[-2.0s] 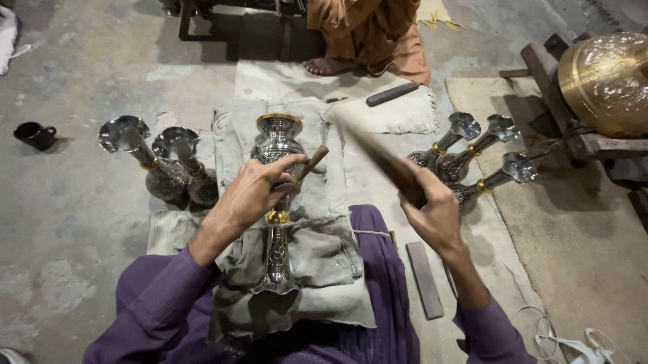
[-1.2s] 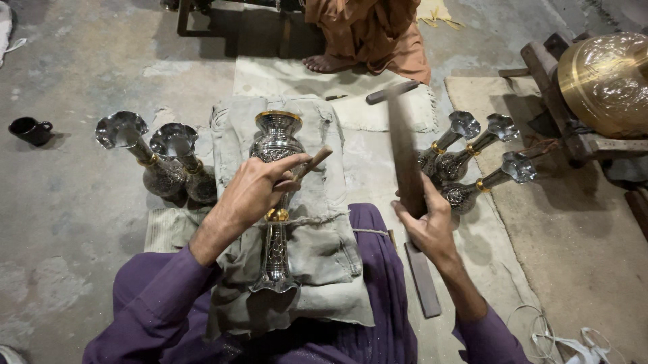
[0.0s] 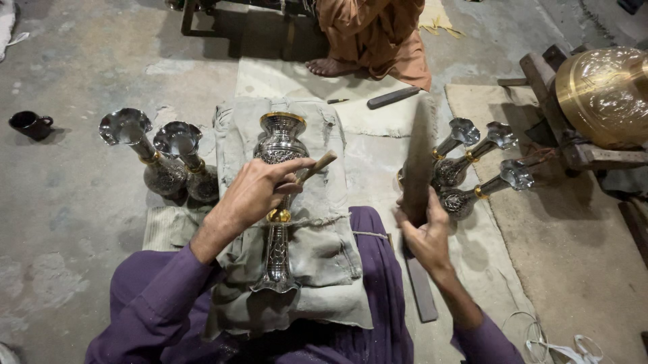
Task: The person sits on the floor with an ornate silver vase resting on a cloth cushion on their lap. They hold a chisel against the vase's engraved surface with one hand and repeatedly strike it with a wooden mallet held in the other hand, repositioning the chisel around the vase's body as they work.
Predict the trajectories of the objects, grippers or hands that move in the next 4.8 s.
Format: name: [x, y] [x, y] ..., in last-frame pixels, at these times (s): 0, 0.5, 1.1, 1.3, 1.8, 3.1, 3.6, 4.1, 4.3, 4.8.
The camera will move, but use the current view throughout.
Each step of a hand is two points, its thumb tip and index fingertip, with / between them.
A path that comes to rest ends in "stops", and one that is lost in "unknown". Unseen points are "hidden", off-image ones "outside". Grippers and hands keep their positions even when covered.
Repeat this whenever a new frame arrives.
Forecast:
slim metal chisel: [315, 168] [210, 165] [304, 182] [310, 180] [311, 179] stops
flat wooden mallet stick: [418, 164] [427, 245] [394, 191] [371, 185] [357, 189] [404, 168] [413, 162] [412, 164] [388, 176] [387, 175]
left hand: [299, 191]/[314, 161] [223, 192]/[211, 161] [295, 200]/[305, 170] [300, 200]/[310, 170] [296, 197]/[309, 169] [300, 198]/[310, 169] stops
right hand: [398, 208]/[408, 182] [374, 267]/[384, 258] [375, 243]/[384, 223] [372, 227]/[385, 195] [381, 228]/[377, 188] [397, 214]/[415, 172] [408, 209]/[419, 167] [410, 201]/[425, 163] [415, 204]/[411, 170] [421, 203]/[410, 163]

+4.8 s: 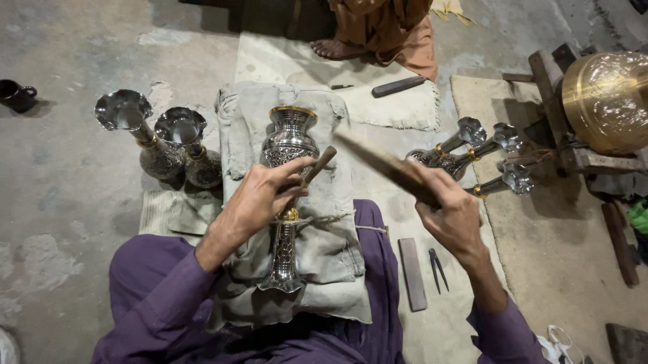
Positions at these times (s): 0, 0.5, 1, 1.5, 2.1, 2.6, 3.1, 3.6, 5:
slim metal chisel: [318, 167] [316, 167] [315, 168] [310, 168] [297, 169] [304, 169] [301, 169] [297, 170] [249, 176]
flat wooden mallet stick: [390, 169] [388, 164] [384, 158] [378, 148] [390, 103] [382, 110] [379, 141] [372, 152] [389, 236]
left hand: [303, 193]/[315, 158] [299, 194]/[312, 158] [299, 193]/[307, 156] [291, 194]/[304, 159] [295, 194]/[295, 159] [296, 195]/[299, 160] [295, 195]/[297, 160] [286, 194]/[292, 160] [261, 196]/[240, 160]
right hand: [421, 199]/[414, 160] [421, 196]/[414, 157] [429, 191]/[414, 149] [421, 177]/[410, 138] [412, 158]/[411, 105] [427, 158]/[414, 100] [423, 157]/[396, 122] [423, 170]/[397, 138] [349, 259]/[356, 246]

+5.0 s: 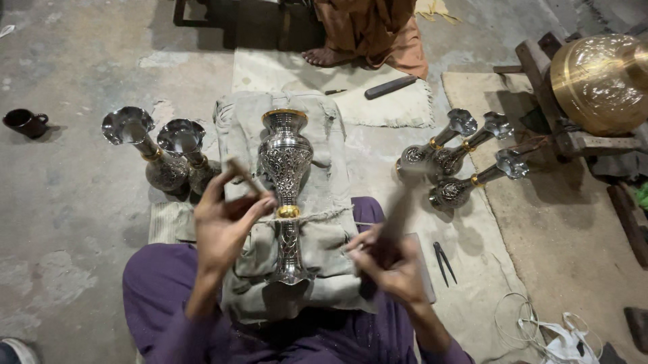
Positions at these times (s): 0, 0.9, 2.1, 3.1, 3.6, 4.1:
slim metal chisel: [250, 181] [317, 168] [313, 168] [307, 171] [301, 175] [296, 178]
flat wooden mallet stick: [391, 231] [380, 150] [384, 160] [382, 148] [374, 143] [375, 140]
left hand: [262, 200]/[241, 166] [305, 193]/[317, 155] [305, 195]/[312, 158] [297, 195]/[302, 160] [296, 199]/[296, 163] [295, 200]/[293, 165]
right hand: [353, 256]/[359, 243] [390, 193]/[396, 155] [422, 187]/[410, 147] [421, 170]/[407, 131] [413, 159]/[394, 123] [408, 148]/[385, 118]

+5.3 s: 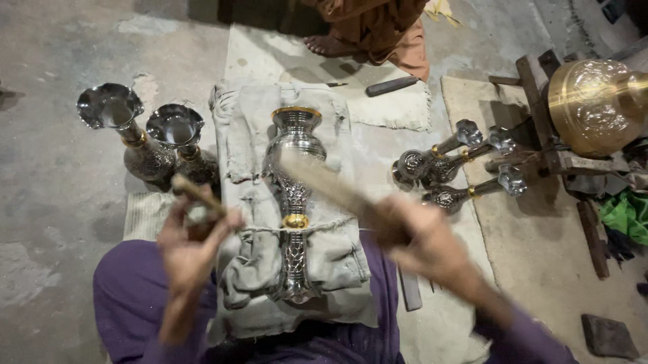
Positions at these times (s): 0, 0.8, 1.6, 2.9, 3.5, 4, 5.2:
slim metal chisel: [201, 198] [253, 293] [217, 243] [323, 175] stops
flat wooden mallet stick: [344, 196] [297, 241] [296, 263] [408, 178] [377, 190] [408, 168] [418, 159]
left hand: [227, 221]/[207, 196] [248, 320]/[250, 283] [222, 274]/[215, 235] [300, 187]/[323, 165] [304, 193]/[326, 165] [304, 193]/[323, 163] [308, 199]/[321, 159]
right hand: [375, 242]/[374, 214] [322, 289]/[320, 262] [317, 292]/[316, 266] [392, 216]/[407, 180] [398, 226]/[401, 186] [399, 214]/[414, 177] [418, 203]/[429, 160]

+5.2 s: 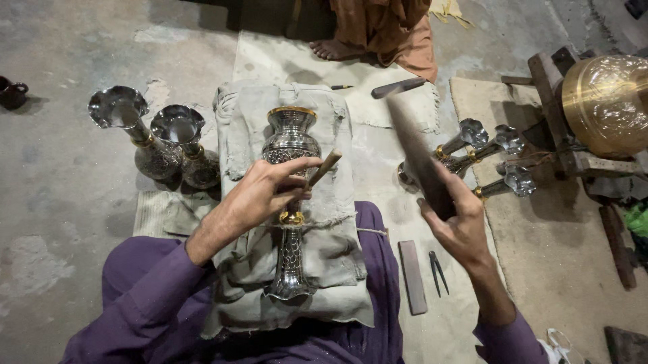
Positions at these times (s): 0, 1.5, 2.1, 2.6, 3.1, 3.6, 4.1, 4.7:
slim metal chisel: [322, 171] [311, 173] [305, 176] [298, 179] [225, 180] [206, 167] [247, 162] [322, 170]
flat wooden mallet stick: [420, 159] [406, 142] [384, 138] [385, 138] [330, 246] [277, 302] [276, 322] [417, 212]
left hand: [308, 197]/[321, 158] [306, 200]/[310, 161] [302, 199]/[303, 162] [300, 202]/[300, 166] [240, 201]/[223, 170] [227, 190]/[209, 160] [254, 187]/[244, 155] [308, 194]/[322, 160]
right hand: [421, 203]/[430, 159] [429, 180]/[413, 135] [430, 157]/[414, 118] [427, 149]/[403, 117] [368, 282]/[357, 247] [268, 304]/[263, 297] [312, 297]/[305, 277] [350, 248]/[357, 238]

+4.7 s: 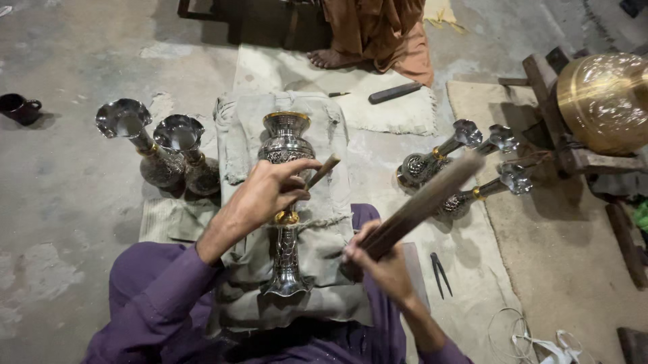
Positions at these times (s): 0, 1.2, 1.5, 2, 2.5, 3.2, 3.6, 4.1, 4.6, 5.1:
slim metal chisel: [320, 174] [316, 172] [314, 173] [311, 172] [309, 175] [306, 174] [302, 177] [299, 178] [295, 181] [286, 183]
flat wooden mallet stick: [415, 212] [412, 154] [410, 158] [406, 166] [386, 160] [385, 112] [372, 143] [382, 139] [394, 136] [397, 139]
left hand: [307, 197]/[320, 165] [303, 198]/[315, 160] [302, 199]/[312, 160] [297, 197]/[307, 162] [296, 198]/[302, 161] [300, 201]/[303, 164] [299, 202]/[298, 165] [298, 202]/[296, 167] [296, 204]/[294, 169] [293, 201]/[289, 173]
right hand: [350, 250]/[357, 240] [411, 197]/[423, 158] [414, 198]/[418, 157] [417, 197]/[410, 156] [422, 191]/[407, 152] [412, 163]/[412, 113] [413, 155]/[391, 123] [413, 152]/[393, 120] [412, 141]/[392, 121] [419, 144]/[392, 125]

